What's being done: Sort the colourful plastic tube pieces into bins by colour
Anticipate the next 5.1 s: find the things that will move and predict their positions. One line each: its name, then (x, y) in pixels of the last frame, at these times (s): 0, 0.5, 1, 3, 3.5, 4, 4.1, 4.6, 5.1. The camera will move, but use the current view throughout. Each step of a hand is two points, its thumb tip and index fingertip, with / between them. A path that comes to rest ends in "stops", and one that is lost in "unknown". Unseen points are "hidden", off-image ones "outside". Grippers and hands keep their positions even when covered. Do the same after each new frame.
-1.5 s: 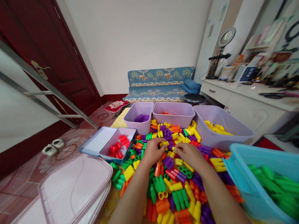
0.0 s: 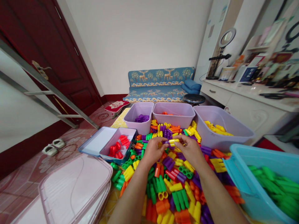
yellow tube piece: (174, 142) (176, 141) (173, 147) hidden hidden hidden (182, 149) (180, 137) (213, 126)

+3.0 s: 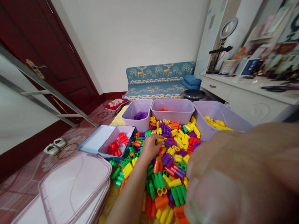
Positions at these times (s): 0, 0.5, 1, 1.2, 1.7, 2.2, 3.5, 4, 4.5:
yellow tube piece: hidden hidden (160, 141) (160, 142) (160, 139) (162, 139) (197, 121) (206, 119) hidden
yellow tube piece: hidden hidden hidden (180, 145) (178, 133) (212, 121) hidden hidden hidden

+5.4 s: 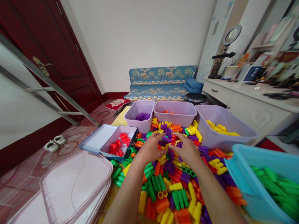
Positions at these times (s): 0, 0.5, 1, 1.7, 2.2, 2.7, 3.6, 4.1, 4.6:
red tube piece: hidden (170, 140) (128, 128) (121, 142) stops
purple tube piece: hidden hidden hidden hidden (178, 147) (170, 137) hidden hidden hidden
left hand: (166, 150)/(167, 133) (174, 145)/(171, 143) (129, 128)/(132, 126) (159, 136)/(158, 135) (168, 150)/(168, 143) (170, 142)/(170, 136) (163, 151)/(166, 149) (161, 145)/(161, 138) (167, 157)/(167, 141)
right hand: (171, 145)/(171, 134) (173, 146)/(167, 134) (174, 140)/(173, 131) (186, 146)/(187, 138) (180, 153)/(174, 144) (174, 139)/(172, 140) (170, 149)/(168, 144) (178, 147)/(177, 143) (178, 156)/(172, 145)

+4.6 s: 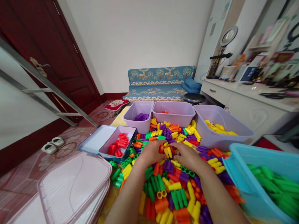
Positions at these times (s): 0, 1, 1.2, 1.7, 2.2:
purple tube piece: hidden hidden hidden (149, 127) (142, 117)
left hand: (166, 157)/(166, 141) (170, 145)/(167, 132) (173, 150)/(173, 138) (149, 127)/(146, 122) (155, 125)/(152, 118)
right hand: (177, 156)/(170, 145) (174, 143)/(172, 145) (170, 147)/(168, 148) (169, 147)/(168, 145) (171, 145)/(169, 143)

